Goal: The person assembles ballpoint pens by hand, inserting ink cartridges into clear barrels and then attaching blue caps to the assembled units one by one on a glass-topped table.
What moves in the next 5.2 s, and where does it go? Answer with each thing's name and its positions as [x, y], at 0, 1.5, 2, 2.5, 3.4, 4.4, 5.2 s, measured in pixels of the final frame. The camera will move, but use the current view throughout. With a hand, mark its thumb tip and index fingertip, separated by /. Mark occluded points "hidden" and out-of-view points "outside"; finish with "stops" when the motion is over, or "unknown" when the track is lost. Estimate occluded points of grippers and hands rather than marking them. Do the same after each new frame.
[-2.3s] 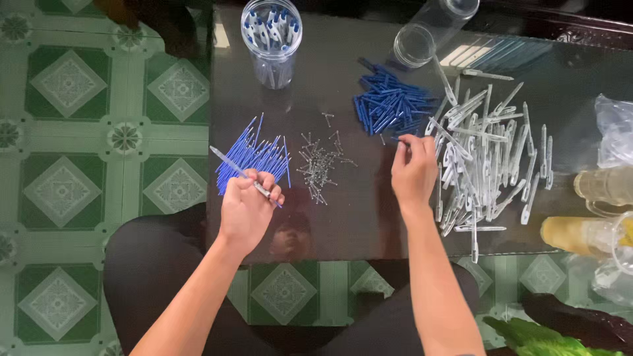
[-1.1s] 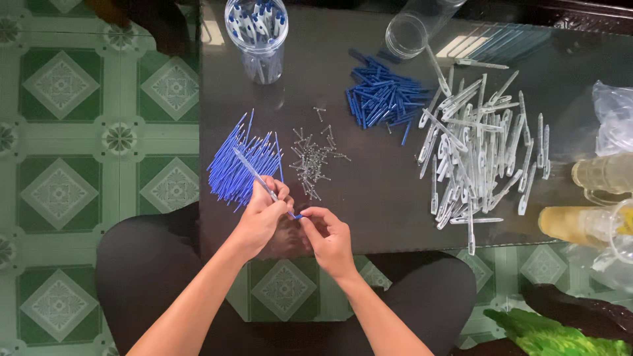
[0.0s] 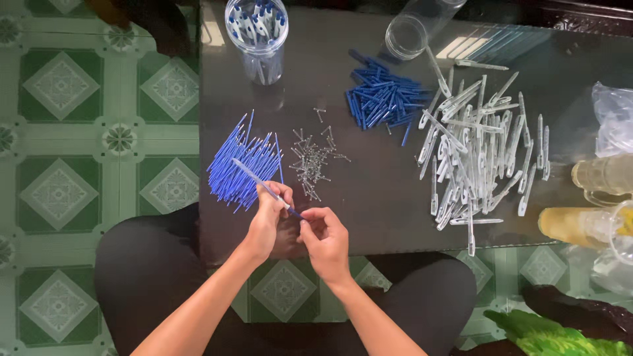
clear pen barrel with blue refill: [261, 183] [286, 190] [287, 190] [288, 187] [292, 185] hidden hidden
left hand: [282, 203]/[278, 194] [305, 209]/[305, 198] [308, 208]/[307, 199] [307, 207]/[306, 196] [307, 211]/[310, 195] [243, 84]/[249, 84] [270, 190]/[266, 193]
right hand: [303, 223]/[303, 216] [319, 210]/[312, 213] [319, 211]/[310, 221] [317, 212]/[310, 223] [313, 213]/[307, 225] [357, 189]/[348, 189] [477, 189]/[480, 190]

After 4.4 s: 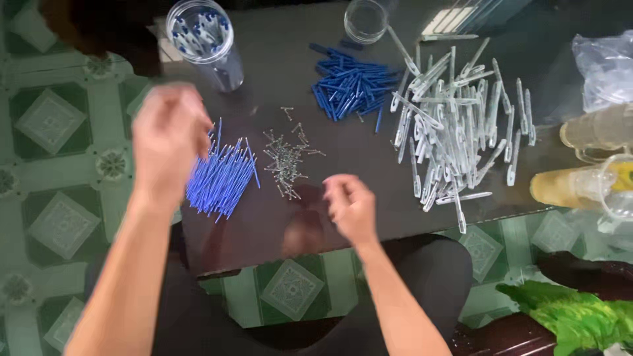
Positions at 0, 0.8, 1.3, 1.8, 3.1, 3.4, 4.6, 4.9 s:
clear pen barrel: hidden [454, 171] [347, 195] [302, 198] [312, 216] [308, 220] [310, 203] [302, 204]
blue ink cartridge: hidden hidden hidden [266, 213] [282, 221] [271, 214] [271, 241] [278, 248]
left hand: [188, 97]/[196, 95] [249, 196]/[246, 200] [249, 196]/[247, 200] [262, 227]/[259, 229] [282, 233]/[285, 214] [270, 208]/[273, 197] [282, 236]/[285, 219] [287, 241]/[288, 225]
right hand: [333, 183]/[325, 184] [452, 166]/[455, 167] [344, 189]/[340, 184] [297, 201]/[302, 202] [291, 225]/[291, 221] [308, 205]/[297, 204] [318, 194]/[319, 189] [304, 195]/[308, 189]

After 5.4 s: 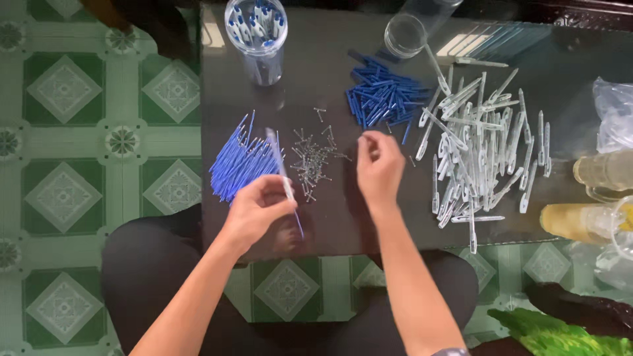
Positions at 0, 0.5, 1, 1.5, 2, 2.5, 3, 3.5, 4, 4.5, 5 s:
clear pen barrel: [280, 166] [259, 154] [253, 151] [254, 152] [256, 158] [250, 160] [272, 172] [298, 190] [293, 186] [244, 42] hidden
blue ink cartridge: [296, 216] [286, 197] [285, 195] [288, 194] [293, 198] [290, 194] hidden hidden hidden hidden hidden
blue pen cap: hidden hidden [381, 139] [338, 206] [326, 217] [325, 214] [312, 212] hidden hidden hidden hidden
left hand: [298, 207]/[289, 181] [283, 191]/[274, 169] [280, 186]/[270, 165] [282, 187]/[272, 167] [287, 189]/[276, 172] [282, 186]/[269, 171] [304, 203]/[291, 185] [314, 211]/[318, 202] [311, 205]/[315, 196] [238, 32]/[239, 15] [224, 28]/[230, 40]
right hand: [361, 138]/[363, 135] [363, 130]/[368, 132] [373, 136]/[374, 140] [333, 214]/[331, 206] [318, 220]/[319, 215] [323, 217]/[318, 211] [314, 220]/[309, 214] [305, 217]/[303, 210] [316, 219]/[309, 220] [319, 216]/[310, 216] [357, 197]/[350, 194]

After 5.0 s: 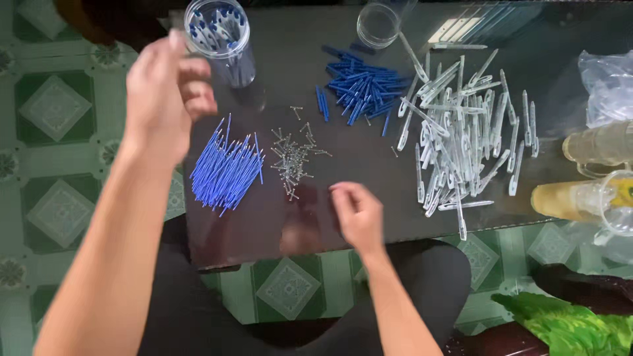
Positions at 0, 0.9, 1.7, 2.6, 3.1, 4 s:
clear pen barrel: [418, 175] [381, 177] [332, 177] [335, 180] [333, 185] [339, 181]
blue ink cartridge: hidden [265, 159] [276, 193] [280, 193] [287, 194] [292, 205]
small metal spring: hidden hidden [315, 180] [316, 175] [310, 176] [311, 192]
left hand: [176, 34]/[187, 45] [267, 174]/[258, 180] [272, 215]/[276, 203] [281, 209]/[278, 204] [279, 208]/[284, 201] [280, 216]/[287, 206]
right hand: [338, 192]/[331, 190] [372, 192]/[381, 170] [317, 186]/[318, 176] [319, 184]/[323, 165] [319, 187]/[314, 178] [319, 190]/[317, 186]

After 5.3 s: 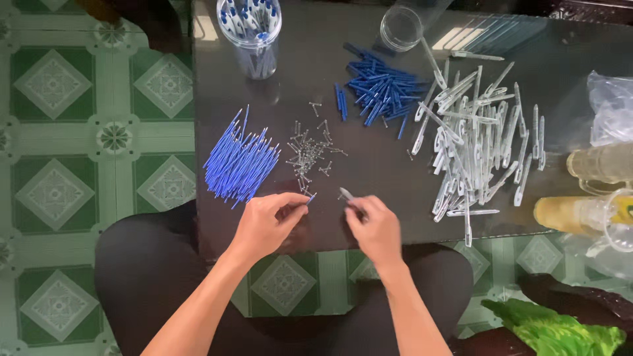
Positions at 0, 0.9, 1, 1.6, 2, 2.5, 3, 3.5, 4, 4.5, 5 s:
clear pen barrel: [351, 200] [352, 188] [349, 190] [338, 194] [333, 191] [322, 194] [255, 150] [234, 145] [238, 146] [283, 178] [286, 178]
blue ink cartridge: [305, 204] [312, 215] [312, 216] [302, 224] [294, 237] [304, 242] [287, 201] [279, 191] [281, 193] hidden hidden
blue pen cap: [403, 127] [403, 127] [403, 127] [403, 127] [403, 127] [403, 127] [404, 123] [310, 210] [300, 214] hidden hidden
left hand: [301, 209]/[307, 202] [308, 222]/[313, 217] [308, 221]/[311, 216] [309, 223]/[309, 212] [309, 226]/[307, 212] [316, 234]/[313, 217] [282, 187]/[278, 176] [270, 177]/[265, 168] [272, 178]/[267, 170] [310, 212]/[306, 200] [310, 211]/[308, 205]
right hand: [346, 212]/[347, 207] [359, 187]/[355, 182] [356, 187]/[352, 182] [343, 191]/[342, 188] [336, 187]/[336, 185] [319, 192]/[323, 192] [399, 134]/[404, 137] [314, 223]/[313, 217] [306, 223]/[304, 221] [308, 212]/[308, 209] [308, 214]/[307, 209]

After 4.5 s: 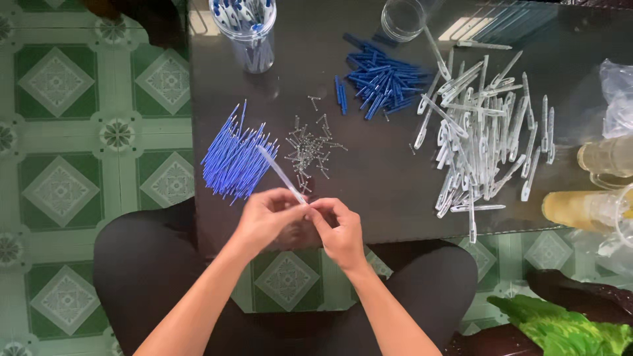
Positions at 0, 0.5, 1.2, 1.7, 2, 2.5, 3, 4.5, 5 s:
clear pen barrel: [282, 175] [285, 175] [261, 98] hidden hidden hidden hidden hidden hidden
clear pen barrel: [423, 128] [423, 128] [423, 128] [423, 128] [423, 128] [440, 136] [354, 190] [349, 193] [338, 190]
blue ink cartridge: hidden hidden hidden hidden hidden [256, 181] [289, 197] [308, 212] [303, 209]
left hand: [310, 209]/[306, 197] [309, 208]/[308, 203] [272, 144]/[275, 124] outside [246, 108]/[246, 103] [261, 183]/[257, 181] [279, 216]/[285, 201] [302, 220]/[306, 223] [299, 212]/[304, 209]
right hand: [307, 209]/[308, 207] [307, 211]/[306, 206] [319, 204]/[312, 209] [326, 199]/[320, 206] [417, 151]/[425, 147] [427, 143]/[437, 149] [344, 202]/[348, 186] [324, 200]/[327, 196] [335, 190]/[321, 193]

